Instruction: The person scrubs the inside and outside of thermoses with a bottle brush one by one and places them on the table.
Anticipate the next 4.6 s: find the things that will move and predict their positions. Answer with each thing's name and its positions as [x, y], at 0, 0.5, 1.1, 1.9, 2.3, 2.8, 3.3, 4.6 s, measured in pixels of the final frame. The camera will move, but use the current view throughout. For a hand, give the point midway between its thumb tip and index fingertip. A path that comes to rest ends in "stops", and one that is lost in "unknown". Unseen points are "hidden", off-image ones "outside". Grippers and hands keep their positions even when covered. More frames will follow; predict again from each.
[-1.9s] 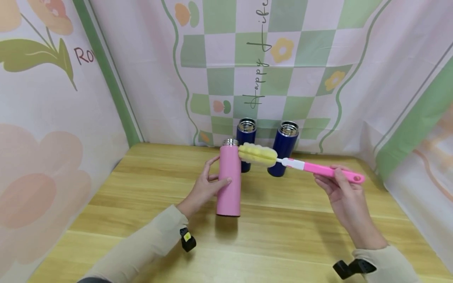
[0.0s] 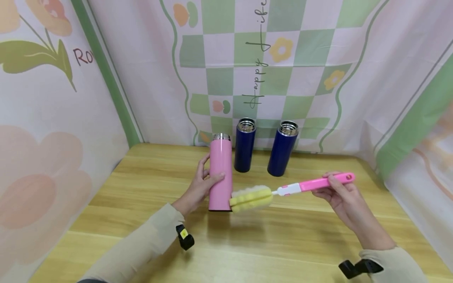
pink thermos: [221, 173] [223, 177] [228, 180] [228, 179] [224, 175] [219, 171] [219, 172] [224, 178]
bottle brush with pink handle and yellow sponge: [293, 189] [296, 177] [302, 162] [300, 163] [295, 171] [292, 181] [294, 190] [298, 174]
right hand: [336, 179] [339, 172] [347, 165] [343, 167] [339, 171] [335, 176] [336, 181] [341, 172]

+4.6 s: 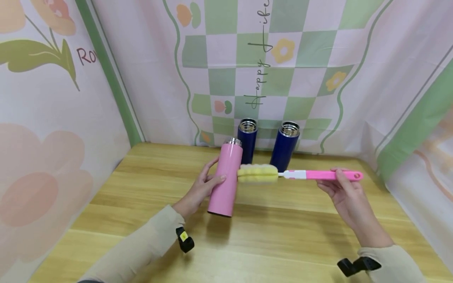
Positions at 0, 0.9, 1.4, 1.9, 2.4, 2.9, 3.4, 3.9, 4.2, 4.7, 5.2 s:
pink thermos: [226, 178] [228, 183] [230, 183] [225, 174] [221, 170] stops
bottle brush with pink handle and yellow sponge: [299, 175] [302, 168] [301, 172] [298, 187] [295, 204] [288, 200] [277, 201] [274, 198] [280, 198] [287, 197] [282, 198]
left hand: [230, 167] [236, 171] [236, 171] [229, 165] [224, 161] stops
right hand: [343, 173] [346, 171] [345, 173] [340, 180] [334, 189] [329, 188] [317, 189] [313, 186] [320, 186] [328, 188] [324, 187]

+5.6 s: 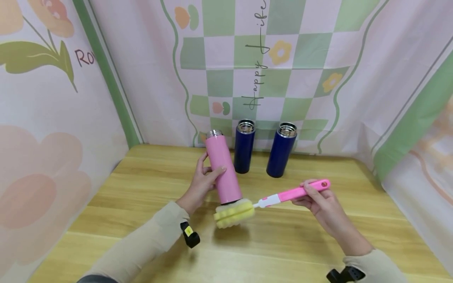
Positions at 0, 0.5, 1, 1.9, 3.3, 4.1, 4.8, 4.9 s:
pink thermos: [223, 167] [225, 167] [223, 168] [218, 164] [205, 147] stops
bottle brush with pink handle and yellow sponge: [273, 200] [270, 200] [278, 199] [279, 198] [282, 198] [283, 199] [287, 198] [288, 198]
left hand: [225, 159] [226, 158] [225, 158] [222, 157] [213, 145] [213, 142] [218, 142] [224, 145]
right hand: [313, 187] [308, 187] [316, 187] [318, 188] [322, 189] [323, 189] [327, 189] [327, 189]

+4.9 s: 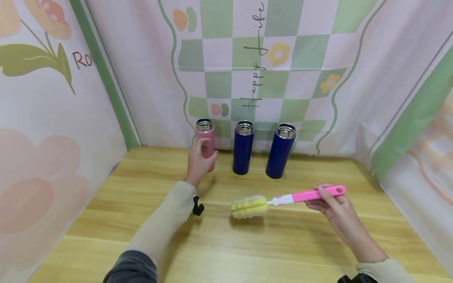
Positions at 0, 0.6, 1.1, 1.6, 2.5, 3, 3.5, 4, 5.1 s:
bottle brush with pink handle and yellow sponge: [287, 199] [293, 202] [296, 202] [298, 200] [303, 194] [316, 188] [323, 184] [313, 181] [295, 184]
dark blue thermos: [243, 148] [243, 148] [243, 147] [241, 149] [230, 167] [231, 174] [229, 178] [230, 181] [237, 185]
left hand: [223, 146] [247, 146] [252, 145] [249, 146] [241, 165] [237, 177] [234, 180] [236, 183] [244, 186]
right hand: [326, 190] [332, 191] [334, 192] [337, 191] [349, 185] [364, 180] [374, 176] [361, 177] [339, 180]

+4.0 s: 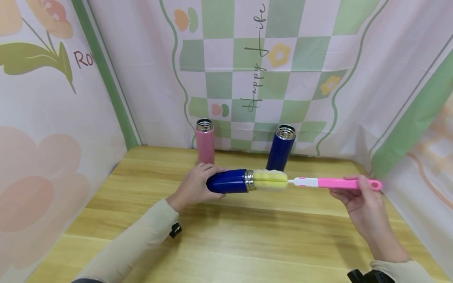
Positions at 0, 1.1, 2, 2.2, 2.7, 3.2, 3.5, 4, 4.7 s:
bottle brush with pink handle and yellow sponge: [312, 182] [294, 185] [265, 187] [265, 187] [278, 184] [287, 183] stops
dark blue thermos: [229, 182] [236, 185] [246, 187] [245, 187] [237, 185] [234, 184] stops
left hand: [236, 183] [244, 187] [254, 189] [253, 189] [244, 186] [240, 185] stops
right hand: [361, 179] [338, 181] [301, 183] [303, 183] [321, 180] [331, 178] [333, 179] [335, 178] [330, 178]

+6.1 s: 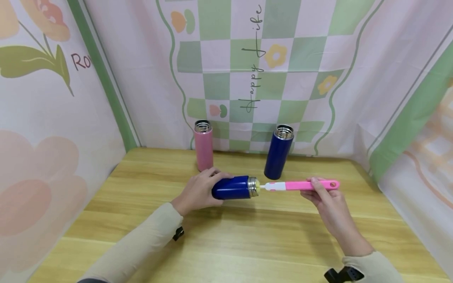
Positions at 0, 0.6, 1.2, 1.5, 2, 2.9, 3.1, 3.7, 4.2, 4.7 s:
bottle brush with pink handle and yellow sponge: [280, 186] [267, 189] [264, 189] [270, 187] [278, 185] [287, 185] [292, 185] [303, 184] [324, 181] [318, 177]
dark blue thermos: [233, 188] [240, 188] [245, 188] [242, 188] [239, 187] [236, 191] [234, 192] [235, 192] [226, 191] [230, 192]
left hand: [238, 189] [245, 189] [250, 190] [248, 189] [245, 189] [241, 193] [240, 194] [240, 195] [231, 193] [235, 194]
right hand: [319, 181] [306, 183] [302, 183] [311, 181] [320, 178] [331, 176] [337, 176] [347, 173] [370, 171] [363, 169]

